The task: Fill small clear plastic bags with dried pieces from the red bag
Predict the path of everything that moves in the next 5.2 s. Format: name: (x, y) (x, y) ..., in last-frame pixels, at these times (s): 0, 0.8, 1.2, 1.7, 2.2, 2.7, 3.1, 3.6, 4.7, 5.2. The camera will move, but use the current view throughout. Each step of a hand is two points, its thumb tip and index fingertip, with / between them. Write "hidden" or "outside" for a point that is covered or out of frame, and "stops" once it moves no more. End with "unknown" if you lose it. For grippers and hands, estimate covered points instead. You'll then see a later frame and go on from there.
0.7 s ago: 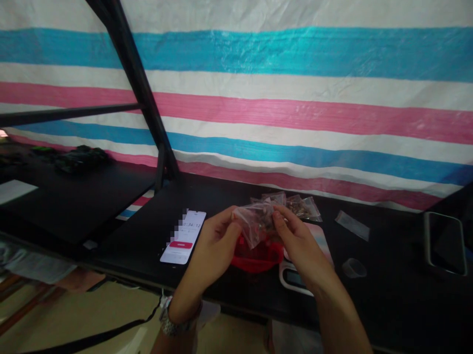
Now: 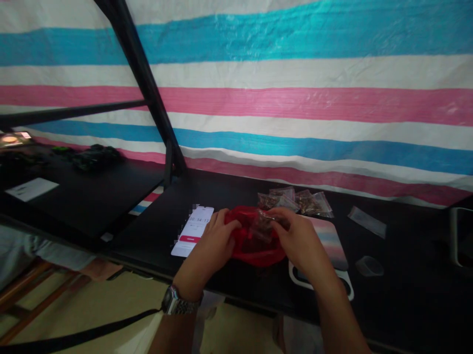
small clear zip bag of dried pieces: (262, 226) (249, 255) (251, 239) (250, 241) (256, 237) (256, 236) (253, 227) (250, 226) (258, 220) (255, 217)
left hand: (229, 235)/(242, 227) (230, 237)/(245, 232) (227, 264)/(239, 258) (237, 254)/(238, 262) (238, 251)/(242, 254) (244, 219)/(254, 225) (246, 216)/(252, 218) (243, 214)/(245, 219) (248, 223)/(253, 220) (248, 223)/(255, 221)
right hand: (272, 220)/(263, 214) (258, 268)/(253, 254) (262, 263)/(248, 261) (266, 260)/(257, 254) (270, 232)/(264, 231) (268, 221)/(265, 221) (263, 222)/(257, 222) (263, 235)/(258, 229) (265, 225)/(259, 227) (264, 221)/(256, 219)

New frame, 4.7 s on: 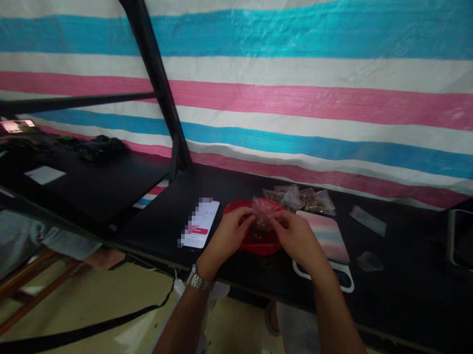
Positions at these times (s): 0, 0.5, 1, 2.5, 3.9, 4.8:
small clear zip bag of dried pieces: (264, 213) (261, 210) (256, 208) (356, 225) (363, 231) (363, 231)
small clear zip bag of dried pieces: hidden hidden hidden hidden (271, 214) (264, 220)
left hand: (254, 216)/(259, 213) (255, 216)/(261, 214) (251, 214)/(254, 214) (245, 207)/(246, 205) (274, 207)/(264, 226) (263, 209)/(260, 226)
right hand: (270, 219)/(264, 221) (270, 215)/(262, 213) (268, 215)/(262, 208) (351, 209)/(347, 207) (268, 212)/(278, 202) (263, 211)/(270, 204)

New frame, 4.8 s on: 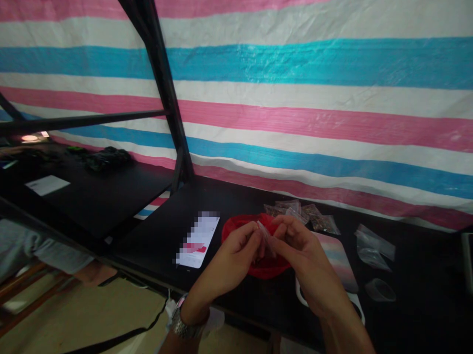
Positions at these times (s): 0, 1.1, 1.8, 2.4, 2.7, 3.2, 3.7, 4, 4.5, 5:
small clear zip bag of dried pieces: (265, 241) (267, 228) (257, 242) (271, 233) (260, 241) (259, 233) (256, 233) (257, 231) (290, 216) (380, 251)
left hand: (265, 229)/(262, 247) (237, 243)/(249, 244) (236, 238)/(243, 247) (239, 238)/(250, 231) (252, 231)/(258, 226) (248, 228)/(256, 228) (246, 231)/(255, 231) (243, 232)/(249, 234) (242, 224)/(243, 220) (236, 221)/(239, 221)
right hand: (265, 232)/(272, 224) (267, 227)/(269, 217) (265, 242)/(256, 235) (282, 228)/(271, 224) (263, 231)/(255, 230) (269, 223)/(266, 221) (265, 225)/(263, 219) (267, 225)/(266, 218) (306, 216)/(311, 208) (397, 255)/(411, 253)

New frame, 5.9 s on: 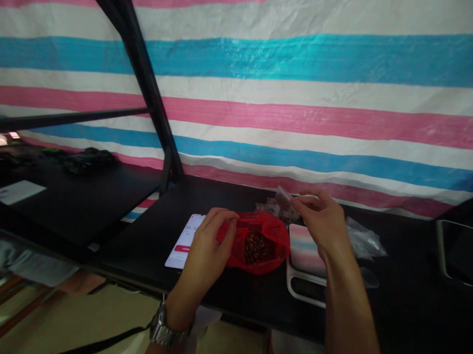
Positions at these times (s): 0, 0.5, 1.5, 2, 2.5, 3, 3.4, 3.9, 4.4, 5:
small clear zip bag of dried pieces: (287, 205) (267, 220) (276, 224) (260, 227) (250, 232) (253, 231) (251, 205) (262, 213) (261, 216) (253, 218)
left hand: (232, 220)/(239, 220) (245, 237)/(245, 245) (230, 225)/(229, 221) (259, 220)/(260, 230) (257, 225)/(255, 238) (254, 221)/(250, 231) (247, 205)/(243, 215) (248, 216)/(252, 222) (251, 214)/(257, 209) (247, 212)/(252, 215)
right hand: (288, 197)/(296, 193) (270, 219)/(280, 216) (288, 222)/(286, 217) (262, 222)/(272, 215) (250, 230)/(258, 221) (251, 222)/(255, 215) (263, 203)/(262, 206) (265, 208)/(269, 204) (259, 221)/(256, 209) (262, 211)/(259, 211)

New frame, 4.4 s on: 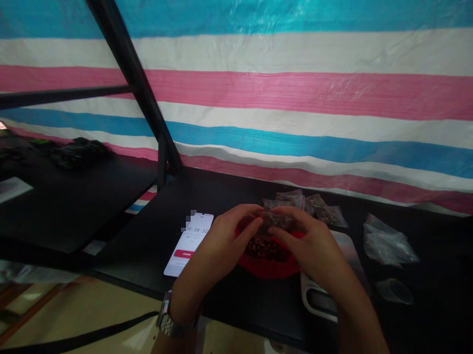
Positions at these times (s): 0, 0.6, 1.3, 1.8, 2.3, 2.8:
small clear zip bag of dried pieces: (273, 221) (264, 225) (264, 226) (263, 226) (264, 222) (258, 220)
left hand: (261, 219)/(268, 212) (257, 217)/(263, 221) (252, 222)/(256, 225) (256, 226)/(262, 229) (258, 225)/(264, 222) (256, 217)/(252, 233)
right hand: (270, 227)/(267, 211) (275, 217)/(271, 216) (276, 215)/(273, 209) (274, 213)/(269, 209) (275, 213)/(273, 203) (265, 216)/(264, 209)

